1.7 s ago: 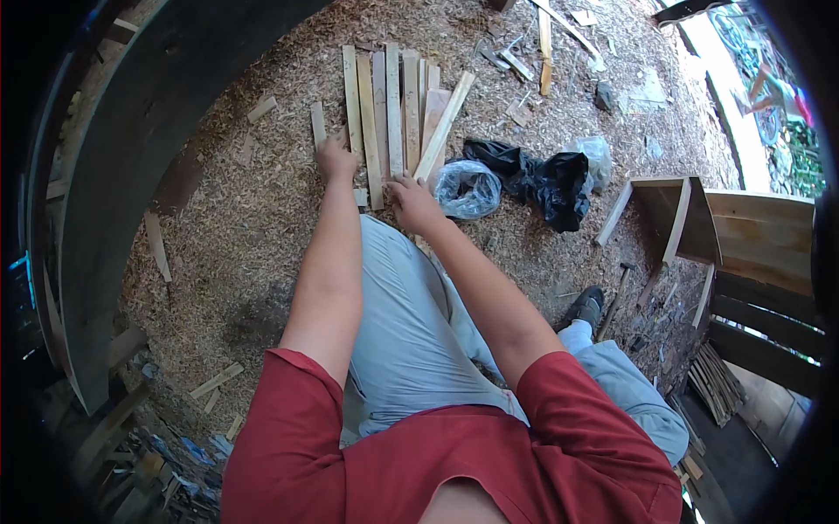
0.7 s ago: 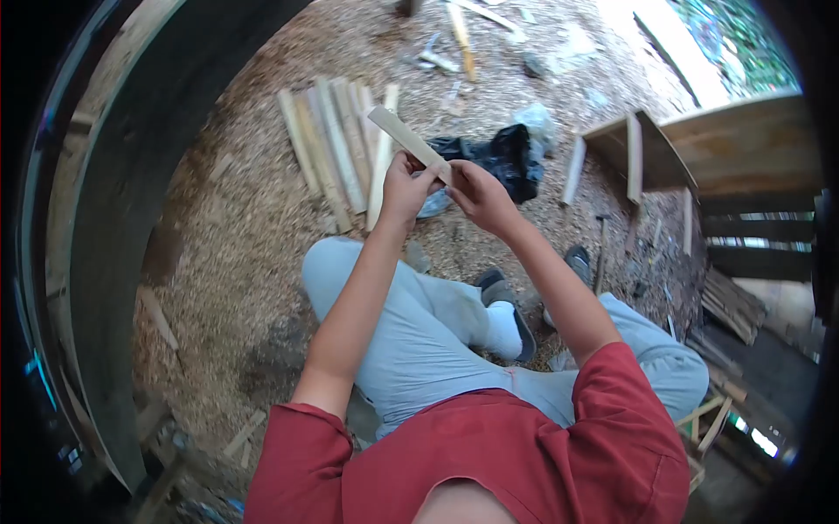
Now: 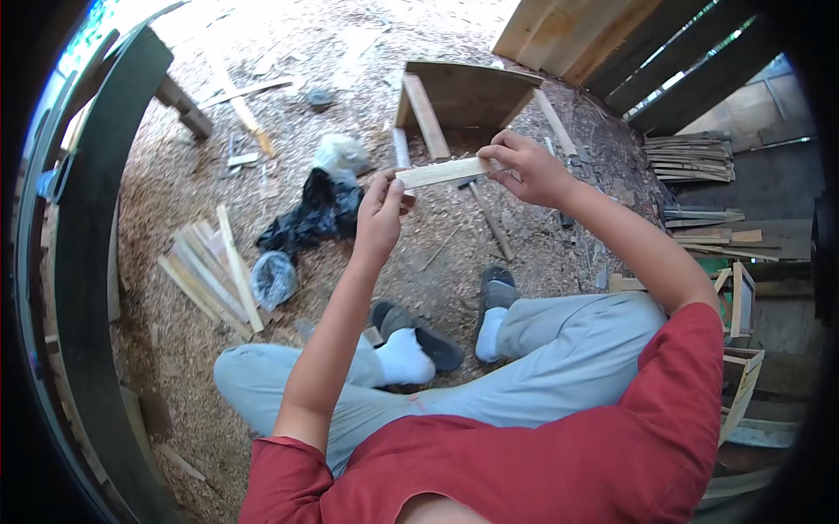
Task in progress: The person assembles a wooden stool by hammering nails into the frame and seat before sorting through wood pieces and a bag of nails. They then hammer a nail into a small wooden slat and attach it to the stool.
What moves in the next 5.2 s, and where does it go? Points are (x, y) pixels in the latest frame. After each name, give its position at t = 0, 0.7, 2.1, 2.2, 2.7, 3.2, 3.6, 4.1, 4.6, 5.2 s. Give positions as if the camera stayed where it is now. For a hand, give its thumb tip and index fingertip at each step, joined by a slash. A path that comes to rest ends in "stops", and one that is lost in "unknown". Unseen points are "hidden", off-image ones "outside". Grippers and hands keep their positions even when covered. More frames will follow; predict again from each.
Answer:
short pale wooden slat: (443, 172) (476, 157) (478, 141) (474, 133) (425, 97) (450, 70) (579, 71) (590, 91) (553, 97) (494, 139)
wooden stool frame: (469, 105) (469, 105) (469, 105) (453, 104) (470, 98) (478, 88) (487, 63) (476, 73) (469, 97) (478, 98)
left hand: (396, 179)/(405, 171) (441, 157)/(430, 157) (394, 145)/(394, 152) (389, 157)/(386, 158) (413, 140)/(408, 144) (414, 133)/(412, 133) (430, 75)/(426, 78) (438, 54)/(431, 57) (452, 112)/(434, 94) (448, 123)/(446, 117)
right hand: (493, 177)/(482, 158) (513, 162)/(511, 151) (486, 169)/(490, 170) (482, 157)/(485, 163) (433, 120)/(438, 116) (455, 103)/(459, 97) (565, 88)/(547, 82) (580, 107)/(556, 93) (556, 125)/(547, 121) (529, 148)/(518, 131)

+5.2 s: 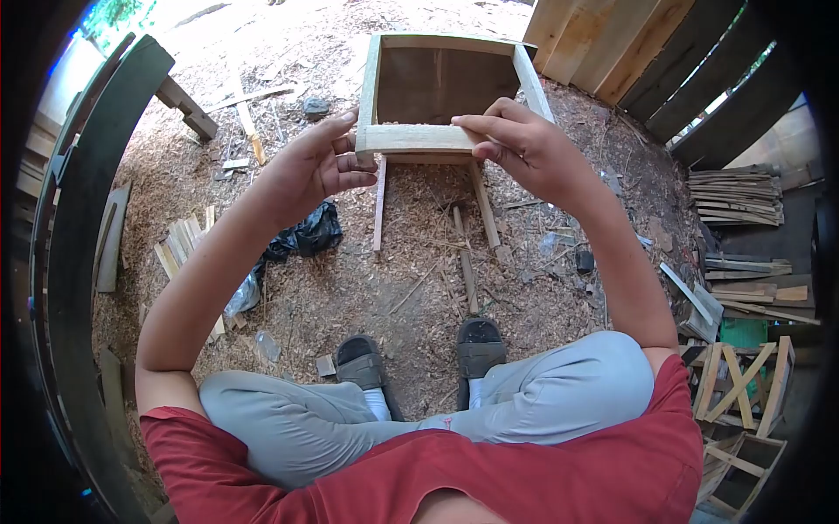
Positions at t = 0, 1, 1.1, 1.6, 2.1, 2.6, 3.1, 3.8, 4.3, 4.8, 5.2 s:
short pale wooden slat: (422, 139) (466, 137) (467, 138) (471, 147) (475, 147) (466, 146) stops
left hand: (346, 119)/(370, 115) (353, 129)/(361, 114) (354, 129)/(363, 115) (370, 128)/(372, 108) (365, 157)/(375, 122) (360, 171)/(371, 123) (360, 167)/(372, 128) (370, 160)/(376, 127) (369, 167)/(376, 137) stops
right hand: (477, 150)/(456, 124) (580, 120)/(568, 132) (577, 128)/(562, 139) (568, 154)/(558, 143) (560, 177)/(562, 144) (548, 184)/(556, 151) (551, 177)/(560, 148) stops

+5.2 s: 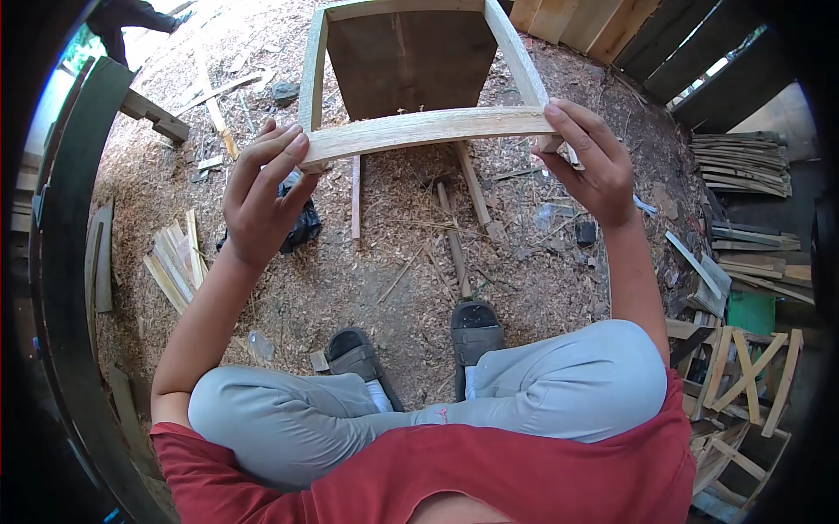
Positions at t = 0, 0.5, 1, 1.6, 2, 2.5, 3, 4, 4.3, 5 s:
short pale wooden slat: (423, 127) (425, 131) (425, 127) (429, 132) (427, 136) (424, 135) (426, 135) (430, 139) (433, 140) (435, 146)
left hand: (315, 167)/(309, 137) (316, 169)/(311, 139) (299, 163)/(299, 137) (295, 165)/(299, 136) (295, 166)/(299, 137) (294, 168)/(297, 138) (292, 171)/(297, 141) (293, 173)/(299, 146) (297, 175)/(303, 147) (304, 182)/(310, 156)
right hand: (540, 151)/(546, 109) (538, 155)/(544, 114) (549, 143)/(550, 112) (549, 153)/(554, 123) (549, 155)/(553, 127) (549, 156)/(553, 135) (540, 164)/(553, 129) (551, 154)/(554, 125) (558, 156)/(556, 129) (567, 153)/(555, 129)

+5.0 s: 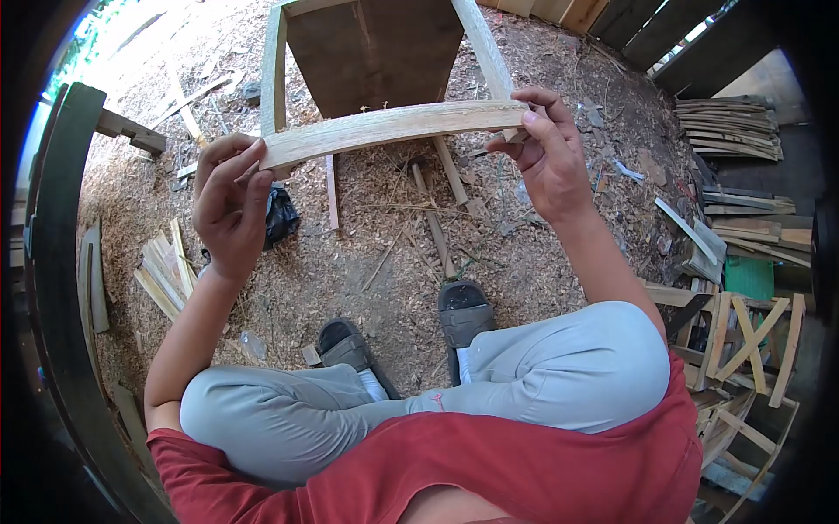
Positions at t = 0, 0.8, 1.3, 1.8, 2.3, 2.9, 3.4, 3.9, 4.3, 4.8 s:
short pale wooden slat: (393, 124) (391, 122) (390, 119) (273, 71) stops
left hand: (260, 174)/(262, 148) (256, 173)/(240, 130) (258, 174)/(238, 134) (244, 212)/(229, 166) (157, 293)/(168, 282) (175, 323)/(184, 317) (222, 314)/(209, 299) (224, 306)/(217, 295) (230, 292)/(226, 285) (229, 264)/(226, 259)
right hand: (530, 115)/(516, 92) (529, 111)/(517, 92) (531, 109)/(514, 87) (546, 99)/(554, 58) (290, 255)/(260, 250) (237, 307)/(231, 302) (213, 245)/(208, 242) (261, 216)/(259, 211) (264, 207)/(268, 205) (235, 249)/(238, 250)

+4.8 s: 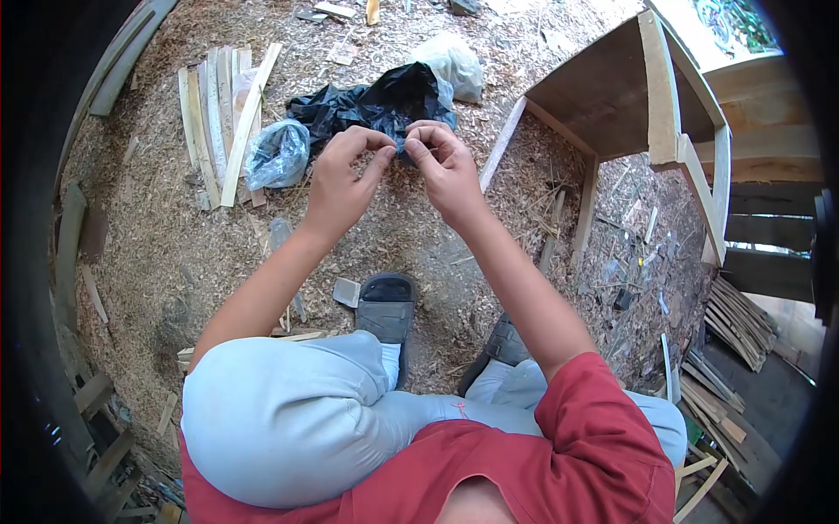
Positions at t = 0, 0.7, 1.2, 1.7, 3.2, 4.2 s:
short pale wooden slat: (662, 89) (662, 89) (662, 89) (662, 89) (666, 172) (673, 206)
wooden-handled hammer: hidden (553, 231) (593, 281) (642, 310) (701, 298) (696, 313)
small metal nail: (401, 145) hidden hidden (760, 282) (744, 277) (726, 264)
left hand: (388, 154)/(386, 145) (443, 215)/(438, 209) (561, 176)/(586, 193) (753, 280)/(766, 281) (743, 275)/(745, 270) (728, 263)/(726, 256)
right hand: (407, 143)/(405, 146) (546, 246)/(561, 235) (595, 293)/(597, 261) (634, 328)/(642, 308) (727, 262)/(712, 251) (725, 268)/(715, 267)

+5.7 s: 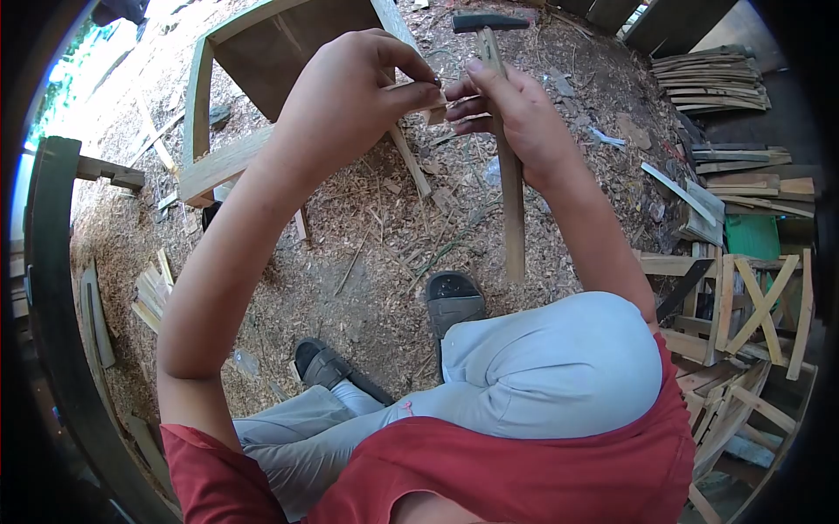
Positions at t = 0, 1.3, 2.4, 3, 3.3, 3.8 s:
short pale wooden slat: (243, 155) (253, 151) (255, 149) (257, 148) (258, 145) (351, 104)
wooden-handled hammer: (505, 141) (517, 112) (533, 103) (519, 147) (507, 152) (508, 143)
left hand: (433, 93)/(416, 83) (438, 96)/(422, 88) (438, 97)/(425, 87) (442, 101)/(424, 92) (439, 99)/(423, 91) (401, 103)/(377, 80)
right hand: (469, 63)/(453, 84) (500, 86)/(478, 76) (515, 99)/(503, 51) (473, 87)/(462, 98) (444, 83)/(452, 103) (448, 82)/(453, 92)

